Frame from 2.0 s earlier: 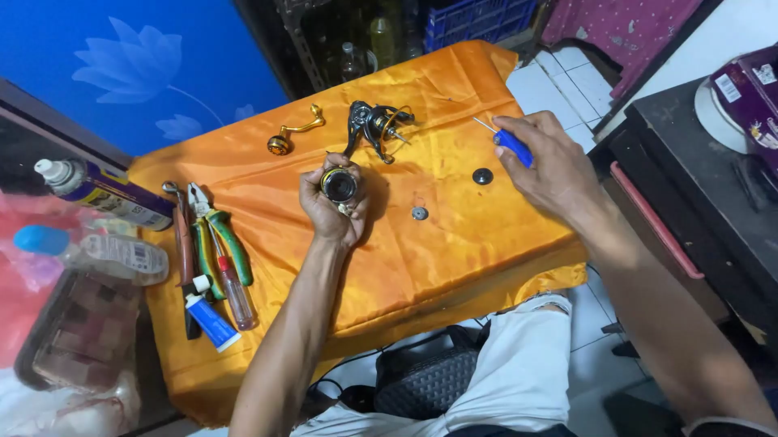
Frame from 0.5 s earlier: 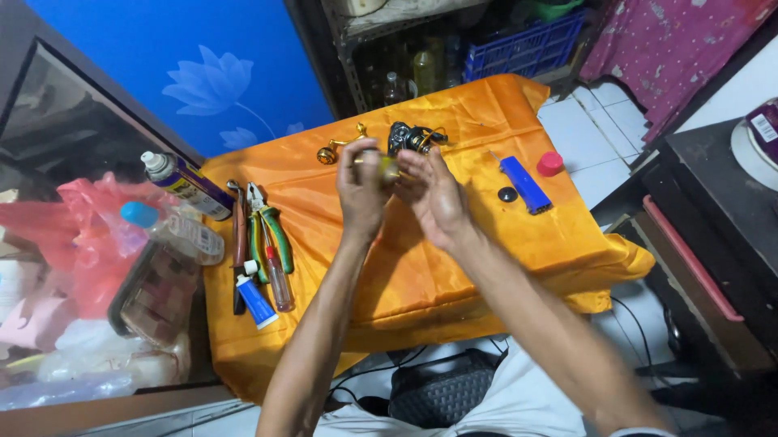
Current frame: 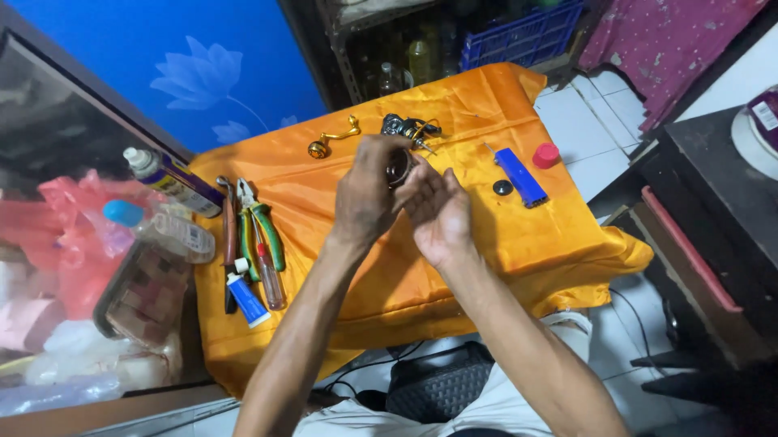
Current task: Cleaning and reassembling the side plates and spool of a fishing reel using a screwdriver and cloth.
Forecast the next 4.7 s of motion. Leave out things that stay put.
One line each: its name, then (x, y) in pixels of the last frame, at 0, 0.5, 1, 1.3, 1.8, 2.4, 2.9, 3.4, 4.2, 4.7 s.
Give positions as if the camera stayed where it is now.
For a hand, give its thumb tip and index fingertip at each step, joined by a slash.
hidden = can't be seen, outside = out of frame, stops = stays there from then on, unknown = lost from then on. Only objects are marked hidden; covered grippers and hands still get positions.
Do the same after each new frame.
fishing reel spool with yellow line: (397, 166) (423, 179) (392, 170) (373, 178) (368, 187) (376, 195) (387, 197) (399, 195) (403, 196) (408, 197)
blue-handled screwdriver: (519, 176) (519, 176) (519, 176) (519, 176) (519, 176) (508, 172) (509, 159) (472, 229) (459, 228) (459, 226)
crumpled white cleaning cloth: hidden hidden hidden (385, 201) (376, 215) (382, 222) (392, 223) (402, 221) hidden hidden
left hand: (424, 170)/(410, 140) (445, 188)/(438, 164) (369, 146)/(398, 147) (350, 160)/(380, 156) (345, 171)/(373, 164) (356, 174)/(385, 176) (369, 180)/(397, 185) (377, 173)/(404, 175) (382, 175)/(401, 172) (387, 172)/(408, 170)
right hand: (450, 169)/(419, 158) (444, 167)/(423, 156) (460, 172)/(429, 156) (445, 194)/(417, 167) (402, 261)/(406, 235) (501, 190)/(508, 165) (512, 173)/(511, 148) (478, 224)/(453, 192) (450, 228)/(430, 200) (454, 224)/(434, 198)

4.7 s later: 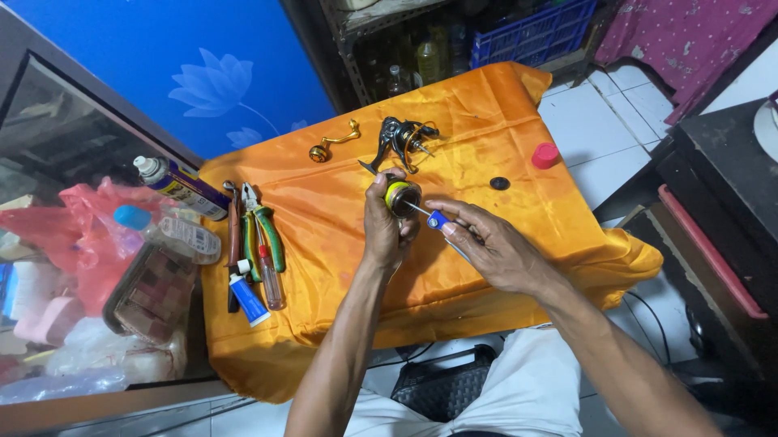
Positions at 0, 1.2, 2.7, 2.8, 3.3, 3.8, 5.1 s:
fishing reel spool with yellow line: (402, 198) (408, 201) (384, 204) (384, 206) (388, 204) (408, 212) (413, 212)
blue-handled screwdriver: (446, 226) (461, 228) (531, 198) (537, 197) (531, 194) (461, 250) (452, 248)
crumpled white cleaning cloth: hidden hidden (386, 227) (386, 230) (391, 230) (414, 238) hidden
left hand: (381, 174)/(403, 172) (392, 175)/(409, 177) (374, 180)/(402, 188) (373, 184)/(400, 192) (375, 184)/(404, 189) (387, 189)/(423, 194) (386, 194)/(410, 189)
right hand: (442, 225)/(423, 199) (456, 224)/(428, 204) (528, 204)/(518, 175) (531, 203)/(525, 173) (530, 197)/(520, 168) (453, 249)/(428, 225) (450, 247)/(424, 221)

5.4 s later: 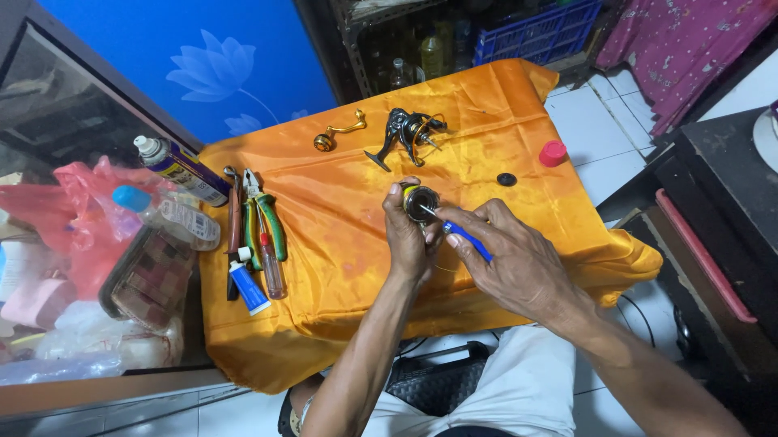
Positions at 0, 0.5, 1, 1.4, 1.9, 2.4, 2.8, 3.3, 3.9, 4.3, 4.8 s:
fishing reel spool with yellow line: (421, 203) (422, 204) (423, 204) (424, 206) (424, 205) (414, 198) (410, 199) (400, 202) (412, 210) stops
blue-handled screwdriver: (466, 238) (469, 236) (469, 235) (467, 235) (472, 237) (460, 239) (460, 240) (480, 241) (458, 223) (458, 211) (458, 207)
left hand: (394, 185)/(418, 181) (397, 184)/(419, 180) (398, 183)/(420, 179) (400, 185)/(424, 182) (401, 184)/(421, 181) (402, 190)/(403, 182) (382, 191)/(400, 182) (379, 188)/(414, 184) (392, 186)/(423, 187) (401, 184)/(429, 190) (407, 184)/(431, 193)
right hand: (457, 236)/(436, 210) (458, 237)/(443, 212) (454, 236)/(441, 210) (449, 235)/(436, 213) (458, 239)/(447, 213) (451, 237)/(437, 212) (451, 239)/(439, 214) (462, 242)/(450, 214) (455, 224)/(433, 213) (451, 217)/(433, 210) (447, 213)/(435, 212)

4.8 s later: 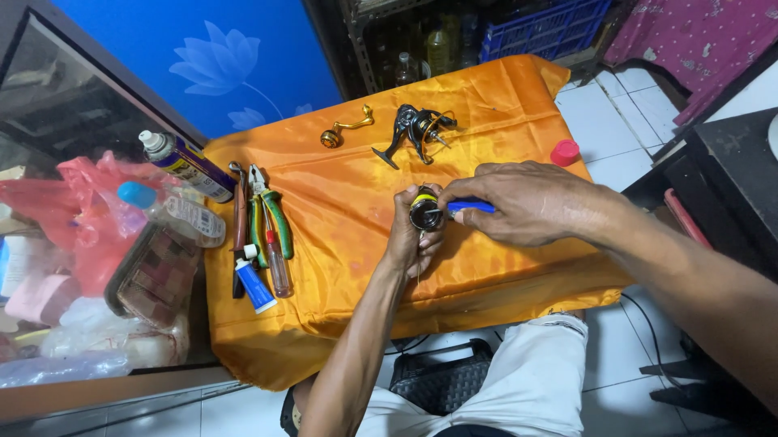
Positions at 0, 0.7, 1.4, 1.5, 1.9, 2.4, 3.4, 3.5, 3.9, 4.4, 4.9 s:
fishing reel spool with yellow line: (425, 211) (425, 211) (420, 204) (421, 202) (420, 201) (411, 202) (402, 203) (402, 203) (385, 196) (369, 151) (461, 209)
blue-handled screwdriver: (469, 208) (470, 210) (462, 197) (463, 199) (463, 207) (470, 225) (511, 197) (512, 195) (514, 198) (526, 208) (526, 208)
crumpled white cleaning cloth: hidden hidden hidden hidden hidden (414, 228) (405, 230) (404, 230) (380, 225) hidden hidden
left hand: (415, 183)/(440, 192) (416, 183)/(441, 192) (408, 181)/(432, 187) (407, 179)/(430, 185) (405, 178)/(429, 182) (396, 180)/(425, 186) (387, 184)/(419, 190) (385, 184)/(417, 189) (362, 183)/(391, 178) (366, 153)/(352, 121) (475, 236)/(466, 195)
right hand: (459, 214)/(445, 212) (459, 221)/(451, 221) (457, 226)/(441, 211) (463, 223)/(443, 209) (459, 233)/(446, 228) (470, 227)/(446, 214) (500, 203)/(495, 172) (503, 202)/(500, 168) (503, 207)/(507, 175) (513, 185)/(481, 172) (461, 162)/(453, 179)

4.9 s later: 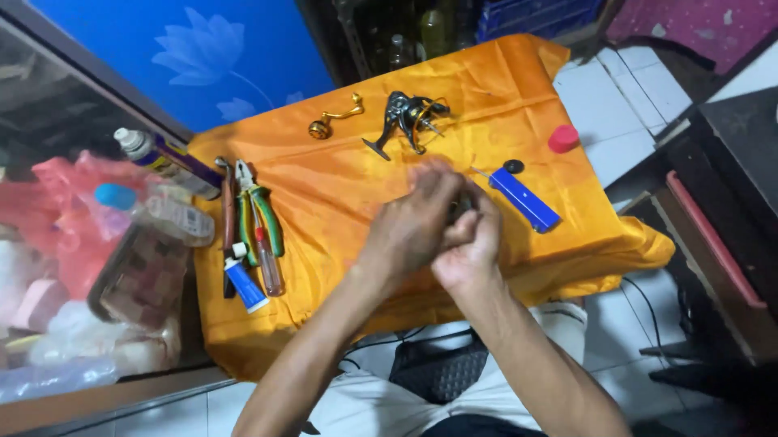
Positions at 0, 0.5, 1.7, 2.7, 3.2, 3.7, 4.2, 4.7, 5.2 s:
fishing reel spool with yellow line: (458, 204) (427, 185) (387, 206) (383, 213) (372, 210) (370, 212) (372, 212) (364, 192) (383, 199)
crumpled white cleaning cloth: hidden hidden (393, 234) (414, 231) (403, 216) (375, 227) (399, 223) (411, 219) (400, 227)
left hand: (472, 233)/(463, 189) (440, 197)/(428, 172) (372, 187)/(405, 190) (356, 205)/(386, 192) (340, 205)/(367, 189) (340, 203)/(366, 192) (350, 208)/(363, 189) (331, 193)/(354, 173) (368, 198)/(377, 180)
right hand: (458, 154)/(450, 173) (464, 180)/(442, 165) (451, 223)/(452, 190) (409, 238)/(410, 224) (409, 225)/(414, 212) (386, 240)/(381, 227) (400, 231)/(385, 213) (417, 225)/(409, 209) (403, 244)/(397, 222)

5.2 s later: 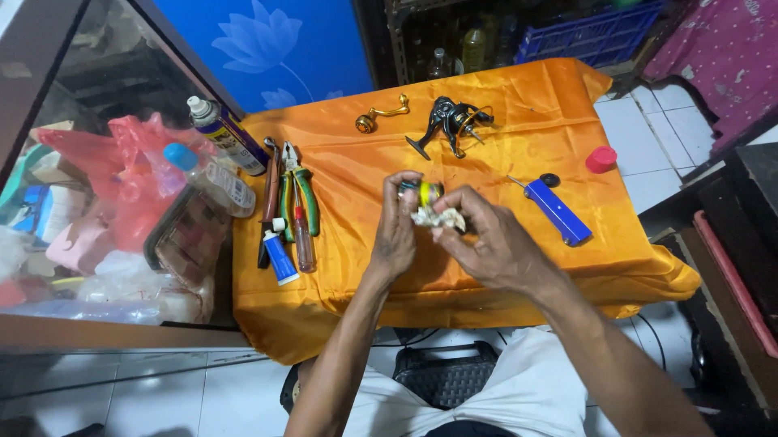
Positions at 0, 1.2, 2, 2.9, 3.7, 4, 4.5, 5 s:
fishing reel spool with yellow line: (423, 193) (402, 186) (397, 146) (405, 157) (406, 158) (393, 155) (398, 159) (410, 161)
crumpled white cleaning cloth: (439, 218) (472, 218) (450, 137) (419, 167) (424, 176) (449, 151) (426, 158) (427, 155)
left hand: (410, 189)/(418, 175) (385, 193)/(402, 181) (380, 128)/(398, 130) (401, 147)/(407, 149) (401, 144)/(412, 148) (381, 135)/(394, 140) (387, 140)/(402, 146) (402, 144)/(415, 147)
right hand: (440, 235)/(437, 213) (465, 233)/(471, 209) (441, 147)/(449, 132) (424, 177)/(412, 167) (428, 178)/(415, 168) (455, 155)/(445, 147) (430, 164)/(429, 155) (423, 171)/(411, 159)

